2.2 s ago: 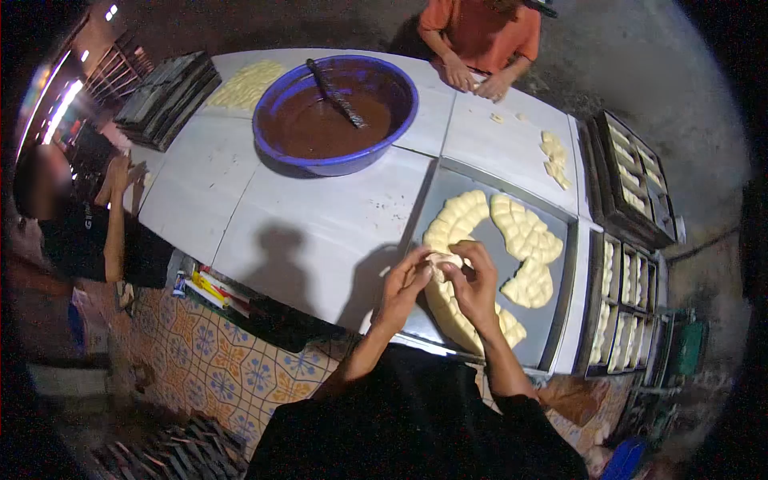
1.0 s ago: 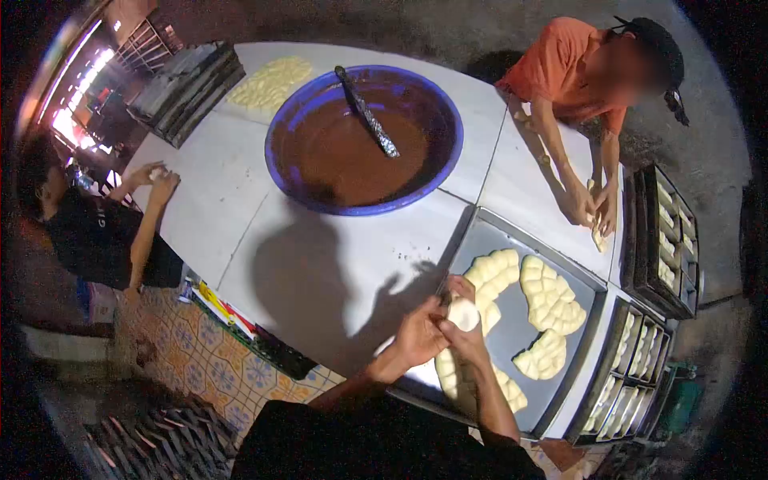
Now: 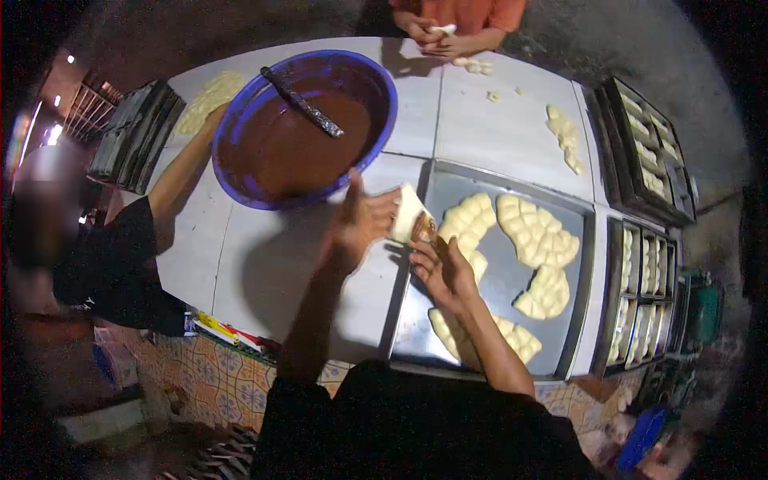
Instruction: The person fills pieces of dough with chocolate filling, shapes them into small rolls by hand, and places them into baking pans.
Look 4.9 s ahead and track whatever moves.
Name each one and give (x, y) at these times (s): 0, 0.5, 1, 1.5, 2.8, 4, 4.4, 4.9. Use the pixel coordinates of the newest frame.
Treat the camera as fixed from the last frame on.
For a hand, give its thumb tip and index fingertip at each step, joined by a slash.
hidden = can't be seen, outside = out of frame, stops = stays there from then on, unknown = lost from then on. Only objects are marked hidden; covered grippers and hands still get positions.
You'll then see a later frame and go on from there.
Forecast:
pale dough piece: (410, 216) (429, 283) (448, 323) (483, 303) (505, 288) stops
pale dough piece: hidden hidden hidden hidden (578, 330) (435, 238) (341, 168) (435, 265)
left hand: (346, 175)/(403, 190) (425, 293)/(432, 277) (452, 324)/(454, 320) (463, 335)/(460, 309) (464, 335)/(465, 334) (343, 228)/(427, 216) (349, 124)/(350, 156) (424, 260)/(426, 248)
right hand: (454, 235)/(425, 232) (436, 309)/(442, 282) (460, 338)/(456, 327) (491, 319)/(487, 295) (576, 326)/(584, 314) (466, 312)/(461, 232) (465, 273)/(471, 225) (449, 270)/(446, 259)

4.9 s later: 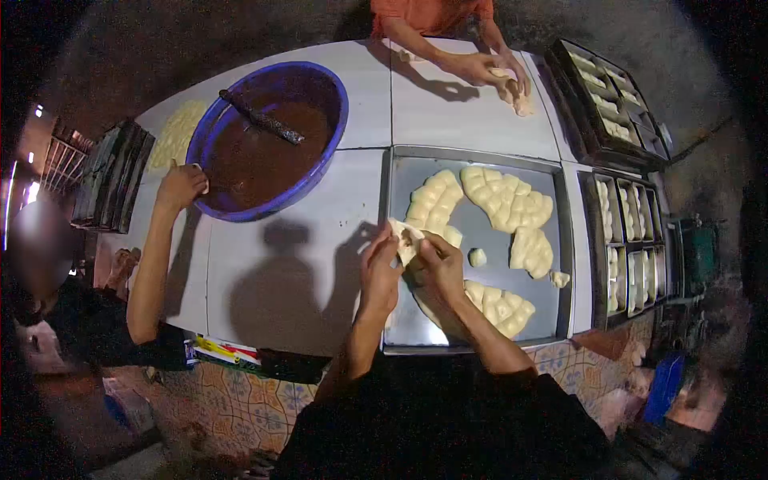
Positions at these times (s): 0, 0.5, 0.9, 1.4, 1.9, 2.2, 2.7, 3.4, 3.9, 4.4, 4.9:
pale dough piece: (406, 241) (438, 299) (456, 319) (480, 255) stops
pale dough piece: (560, 278) (560, 278) (560, 278) (560, 278) (556, 278) (490, 300) (439, 281) (332, 147) (316, 163) (416, 265) (445, 297)
left hand: (393, 237)/(395, 227) (433, 297)/(437, 290) (463, 321)/(459, 300) (468, 251)/(468, 247) (457, 287)/(462, 276) (469, 298)/(476, 277) (428, 289)/(425, 266) (288, 143)/(327, 136) (297, 129)/(305, 135) (415, 271)/(394, 237) (442, 316)/(443, 292)
right hand: (420, 243)/(416, 235) (443, 294)/(440, 285) (459, 313)/(454, 290) (498, 257)/(496, 241) (563, 288)/(563, 275) (500, 313)/(497, 297) (445, 291)/(444, 273) (451, 259)/(441, 200) (426, 226)/(426, 201) (432, 262)/(430, 252) (461, 311)/(461, 301)

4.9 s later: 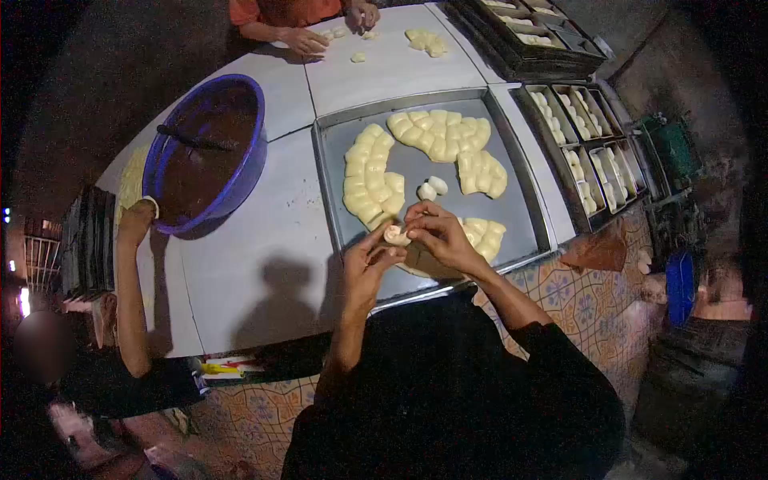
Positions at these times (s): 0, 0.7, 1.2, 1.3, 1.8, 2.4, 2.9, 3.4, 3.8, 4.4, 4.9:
pale dough piece: (397, 235) (416, 258) (442, 206) stops
pale dough piece: hidden hidden (493, 187) (498, 188) (566, 204) (389, 222) (341, 192) (238, 173) (324, 183) (382, 238) (439, 221)
left hand: (394, 249)/(390, 228) (411, 249)/(404, 232) (364, 227)/(368, 222) (372, 224)/(374, 220) (416, 234)/(418, 222) (387, 229)/(376, 208) (256, 223)/(320, 178) (223, 133)/(244, 166) (280, 173)/(320, 168) (373, 232)/(374, 232) (393, 256)/(368, 224)
right hand: (411, 239)/(408, 229) (414, 251)/(400, 246) (496, 199)/(501, 188) (497, 195)/(506, 185) (565, 213)/(572, 201) (391, 219)/(386, 198) (347, 236)/(332, 187) (345, 188)/(344, 154) (342, 180)/(338, 181) (378, 247)/(373, 232) (442, 227)/(431, 208)

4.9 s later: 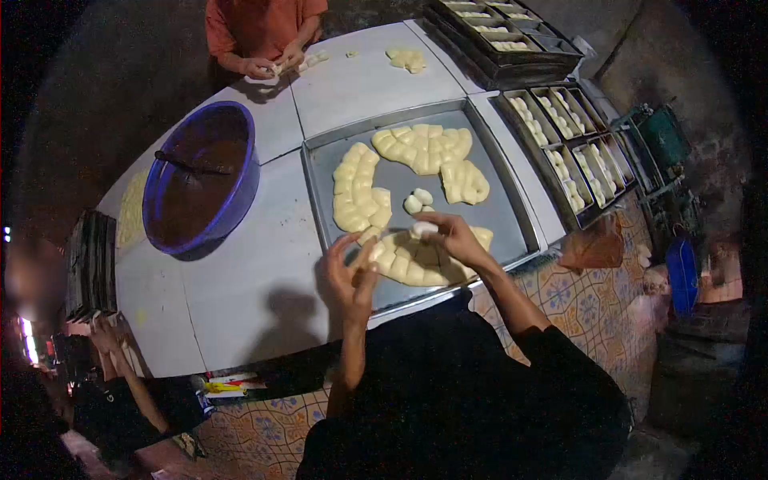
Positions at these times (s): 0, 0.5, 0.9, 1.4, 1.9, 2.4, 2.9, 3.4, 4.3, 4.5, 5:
pale dough piece: (424, 197) (424, 197) (417, 190) (526, 192) (616, 143) hidden hidden hidden hidden hidden hidden
pale dough piece: (413, 204) (413, 204) (409, 196) (522, 187) (614, 142) hidden hidden hidden hidden hidden hidden
pale dough piece: (428, 216) (428, 216) (416, 204) (525, 203) (618, 144) hidden hidden hidden hidden hidden hidden
pale dough piece: (424, 229) (434, 208) (423, 198) (537, 202) (620, 143) hidden hidden hidden hidden hidden hidden
pale dough piece: hidden hidden hidden hidden hidden hidden (478, 187) (482, 234) (375, 243) (342, 198) (241, 179)
left hand: (377, 263)/(352, 234) (343, 284)/(329, 271) (345, 285)/(330, 272) (338, 277)/(321, 267) (386, 246)/(369, 250) (397, 239)/(387, 233) (373, 261)/(372, 254) (427, 243)/(427, 222) (342, 242)/(362, 227) (248, 232)/(309, 188) (228, 146)/(230, 173)
right hand: (426, 235)/(415, 217) (435, 215)/(435, 201) (406, 208)/(405, 195) (546, 169)/(521, 162) (613, 142)/(613, 140) (616, 136)/(620, 126) (484, 195)/(485, 172) (483, 233)/(477, 194) (342, 253)/(335, 225) (356, 223)/(344, 189) (334, 203)/(337, 170)

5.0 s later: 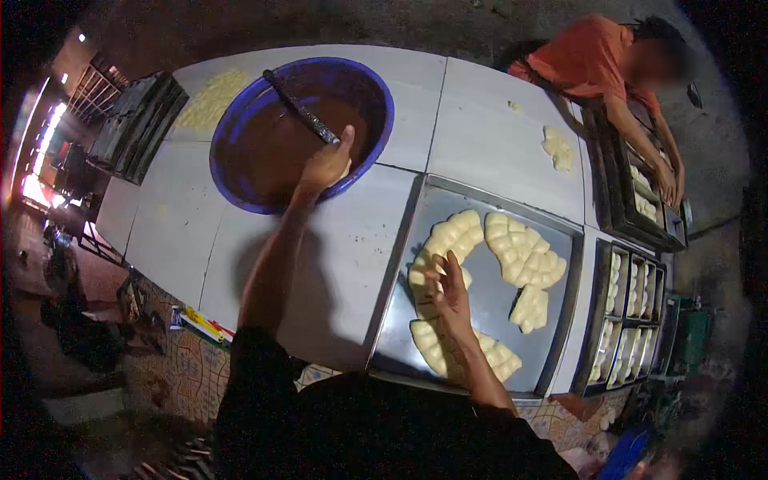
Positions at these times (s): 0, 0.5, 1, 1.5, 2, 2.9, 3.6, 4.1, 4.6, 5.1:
pale dough piece: (344, 169) (422, 281) (431, 332) (439, 352) (479, 307) stops
pale dough piece: hidden hidden hidden hidden (538, 321) (586, 417) (550, 391) (529, 376) stops
pale dough piece: hidden hidden hidden hidden hidden hidden (528, 321) (584, 372) hidden hidden
left hand: (356, 137)/(337, 157) (424, 296)/(416, 277) (442, 340)/(443, 340) (452, 358)/(457, 327) (413, 312)/(415, 303) (521, 367)/(538, 346) (431, 337)/(435, 329) (411, 329)/(413, 320) (403, 331)/(407, 321) (401, 328)/(403, 318)
right hand: (435, 294)/(452, 250) (422, 315)/(431, 294) (448, 351)/(444, 343) (448, 362)/(446, 336) (554, 323)/(563, 315) (608, 423)/(608, 409) (539, 325)/(546, 322) (593, 371)/(598, 358) (524, 338)/(530, 339) (542, 342)/(550, 335)

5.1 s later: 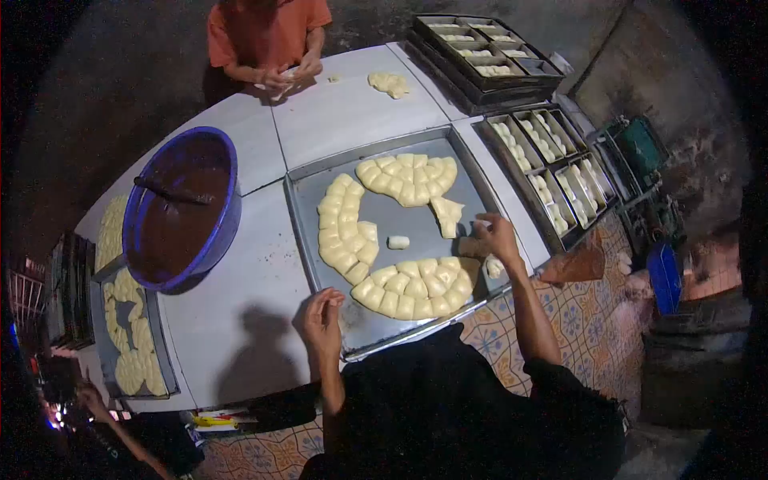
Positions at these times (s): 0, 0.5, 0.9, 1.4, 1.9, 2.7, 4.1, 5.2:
pale dough piece: (448, 216) (448, 216) (523, 198) (388, 286) (361, 301) (359, 270) (355, 277) (403, 247)
left hand: (334, 298)/(330, 289) (384, 299)/(363, 271) (376, 280)/(385, 275) (366, 287)/(371, 257) (303, 284)/(346, 262) (302, 291)/(321, 276) (342, 291)/(343, 279) (324, 285)/(318, 274)
right hand: (475, 228)/(480, 220) (446, 220)/(448, 213) (530, 186)/(517, 177) (389, 275)/(386, 259) (410, 268)/(403, 241) (313, 295)/(301, 264) (351, 278)/(346, 272) (412, 232)/(403, 222)

